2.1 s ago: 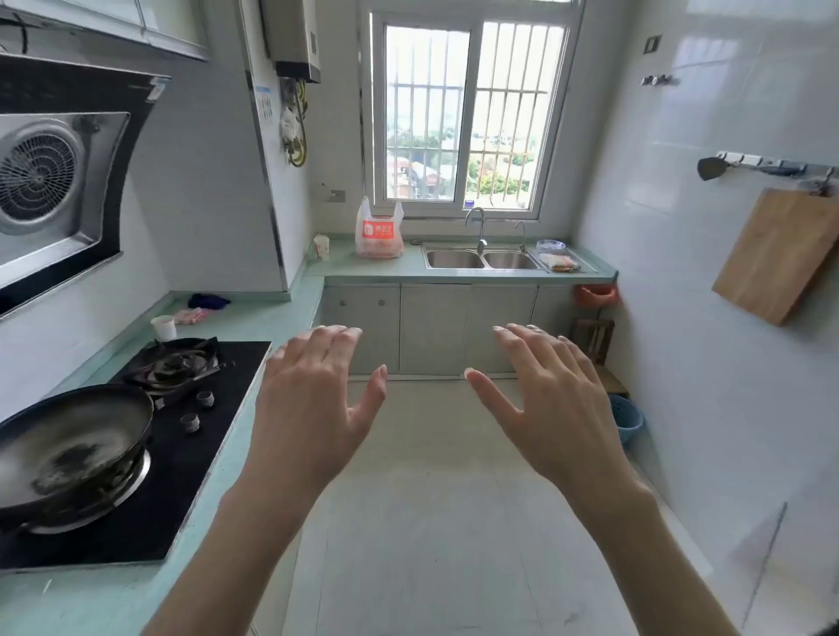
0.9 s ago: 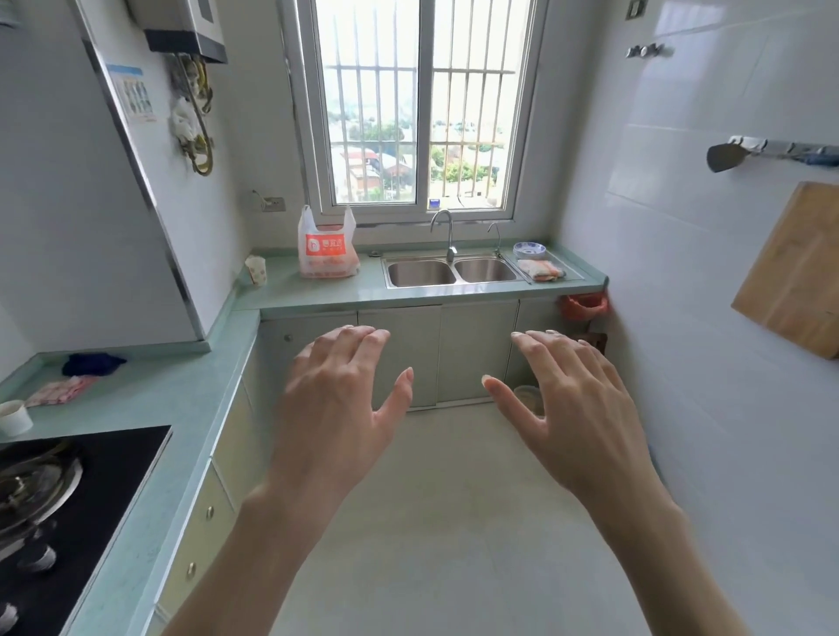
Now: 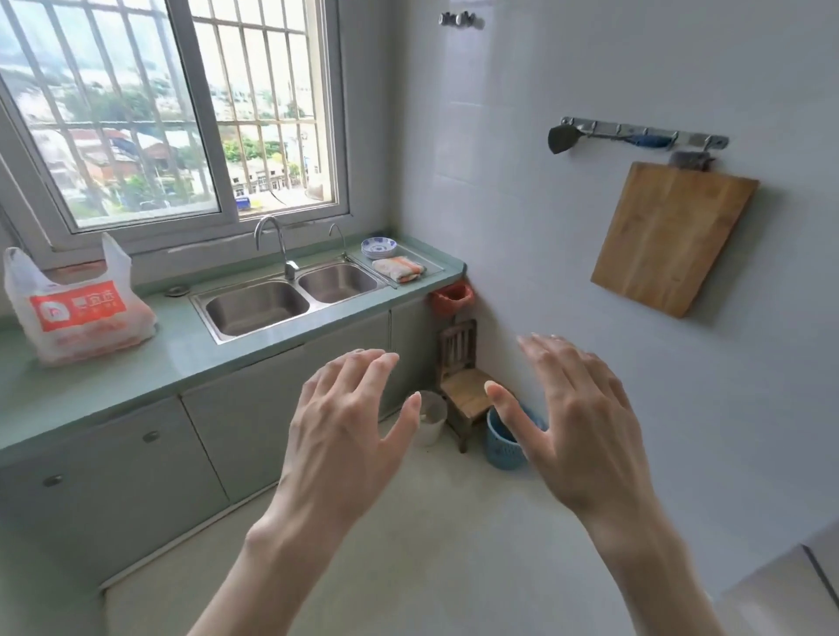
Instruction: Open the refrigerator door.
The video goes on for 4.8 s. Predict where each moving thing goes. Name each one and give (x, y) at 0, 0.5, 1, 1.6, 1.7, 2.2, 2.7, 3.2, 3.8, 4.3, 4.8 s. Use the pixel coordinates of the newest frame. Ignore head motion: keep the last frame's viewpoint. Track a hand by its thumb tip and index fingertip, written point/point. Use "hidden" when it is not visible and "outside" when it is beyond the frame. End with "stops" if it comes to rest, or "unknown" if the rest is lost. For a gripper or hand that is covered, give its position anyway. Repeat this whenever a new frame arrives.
left hand: (410, 395)/(391, 361) (487, 301)/(475, 280) (593, 262)/(588, 242) (683, 255)/(684, 244) (699, 248)/(702, 239) (794, 270)/(809, 263) outside outside outside outside outside
right hand: (497, 387)/(525, 341) (552, 317)/(582, 293) (662, 281)/(690, 268) (752, 276)/(790, 271) (763, 272)/(804, 269) outside outside outside outside outside outside

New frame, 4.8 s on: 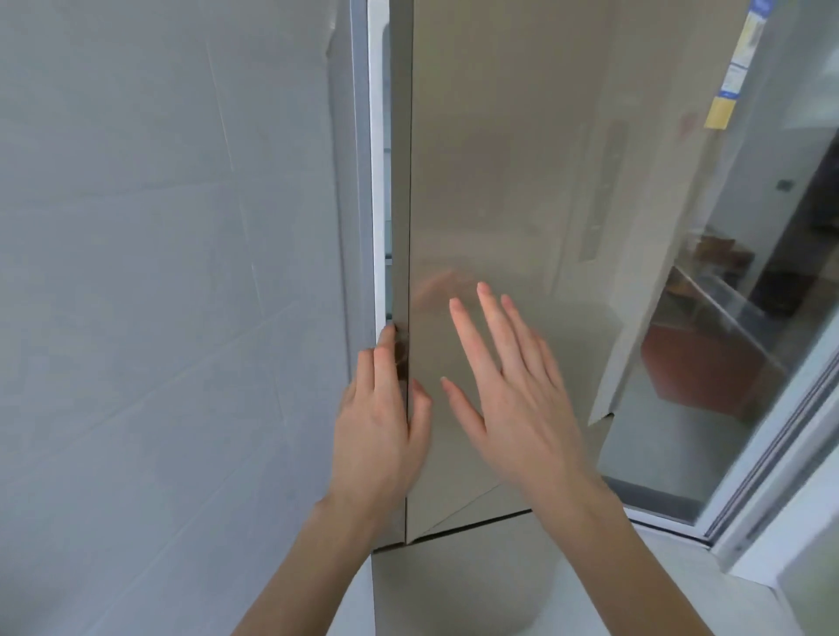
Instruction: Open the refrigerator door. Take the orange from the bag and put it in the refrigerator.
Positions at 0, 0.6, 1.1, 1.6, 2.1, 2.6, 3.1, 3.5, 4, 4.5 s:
refrigerator door: (537, 236) (644, 305) outside outside outside outside outside outside stops
left hand: (414, 382)/(397, 327) (549, 459)/(568, 416) (781, 525)/outside (763, 448)/(769, 365) outside outside outside outside outside outside
right hand: (450, 377)/(467, 303) (589, 475)/(680, 392) outside outside outside outside outside outside outside unknown

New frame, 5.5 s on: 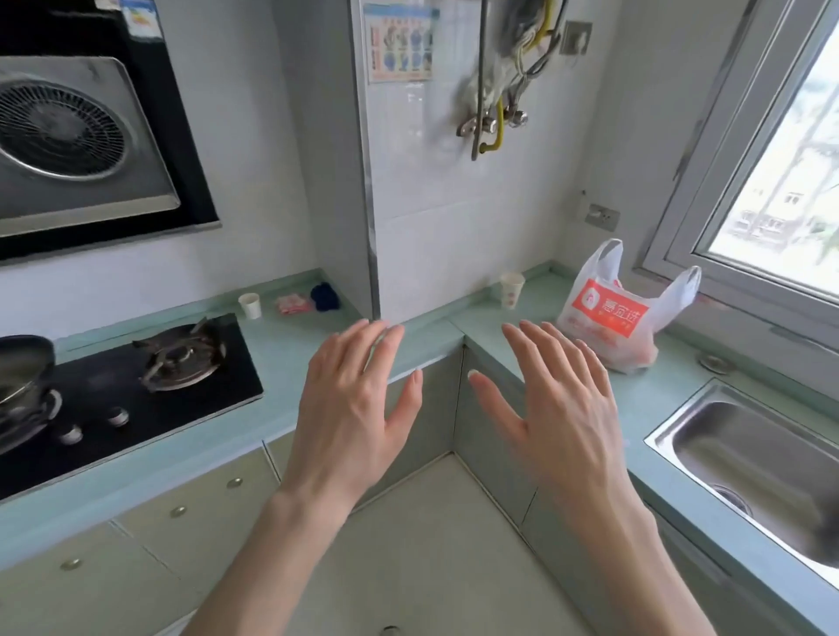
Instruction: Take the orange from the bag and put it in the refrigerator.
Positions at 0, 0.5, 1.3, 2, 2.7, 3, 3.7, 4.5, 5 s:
white and red plastic bag: (613, 316) (613, 316) (613, 316) (613, 316) (616, 304) (618, 299) (615, 300) (616, 288) (614, 280)
left hand: (409, 369)/(392, 331) (481, 269)/(476, 250) (574, 242)/(569, 237) (613, 250)/(612, 248) (602, 277)/(609, 278) (603, 276)/(610, 274) (586, 297)/(603, 279) (595, 298)/(604, 269) (599, 305)/(617, 299)
right hand: (482, 375)/(515, 332) (525, 287)/(556, 267) (607, 252)/(636, 243) (627, 252)/(645, 248) (638, 302)/(635, 302) (608, 303)/(614, 308) (625, 316)/(649, 290) (627, 313)/(664, 291) (623, 314)/(631, 308)

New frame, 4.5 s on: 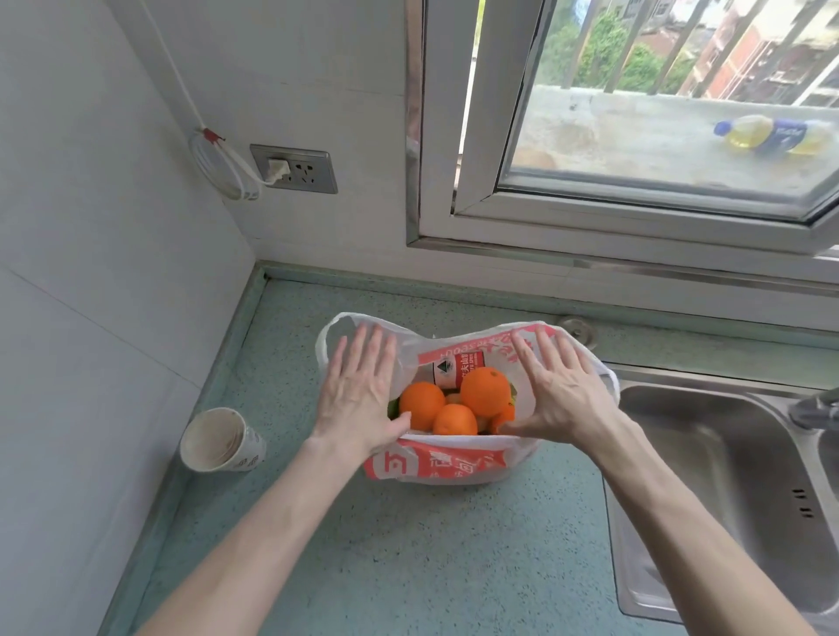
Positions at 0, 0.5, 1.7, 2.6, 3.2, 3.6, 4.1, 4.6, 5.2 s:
large orange: (485, 391) (479, 394) (539, 400) (707, 494) outside hidden hidden hidden hidden
small orange: (455, 424) (455, 424) (469, 429) (557, 480) outside hidden hidden hidden hidden
left hand: (415, 406)/(390, 325) (433, 425)/(455, 389) (467, 446)/(473, 399) (599, 528)/(530, 411) outside unknown
right hand: (494, 424)/(519, 324) (477, 407)/(475, 371) (521, 427)/(540, 367) (624, 502)/(709, 427) outside unknown

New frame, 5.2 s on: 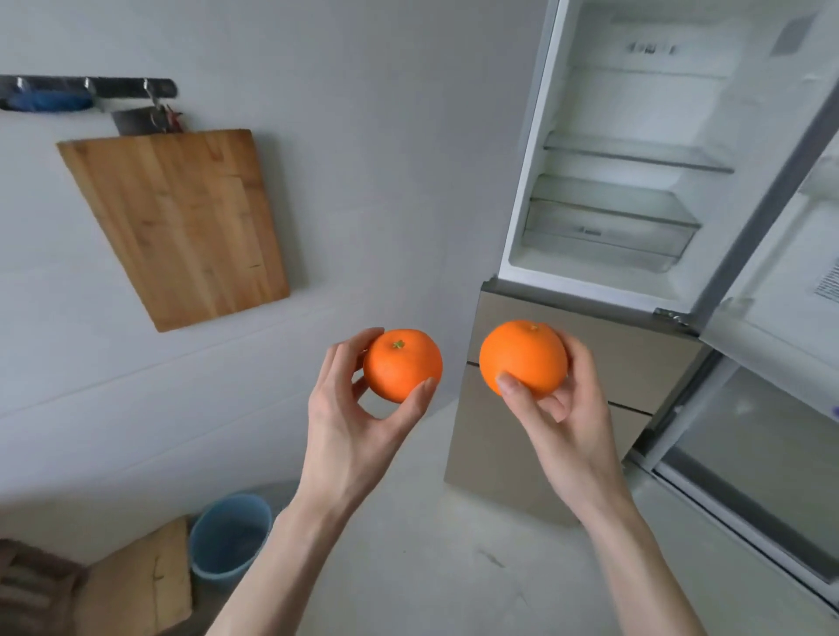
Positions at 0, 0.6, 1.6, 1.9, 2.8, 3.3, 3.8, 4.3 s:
large orange: (523, 359) (601, 234) (660, 136) (646, 124) (617, 135) (617, 135) (622, 130) (622, 130)
small orange: (402, 365) (523, 231) (611, 137) (597, 127) (583, 135) (586, 132) stops
left hand: (428, 384)/(389, 336) (540, 243)/(518, 208) (626, 141)/(609, 123) (611, 130)/(594, 112) (594, 133)/(576, 126) (599, 134)/(578, 112) (594, 145)/(585, 130) (543, 194)/(529, 179)
right hand: (504, 383)/(535, 336) (586, 239)/(616, 216) (647, 140)/(672, 122) (636, 126)/(659, 108) (607, 135)/(627, 121) (607, 135)/(631, 118) (623, 140)/(636, 125) (571, 186)/(575, 167)

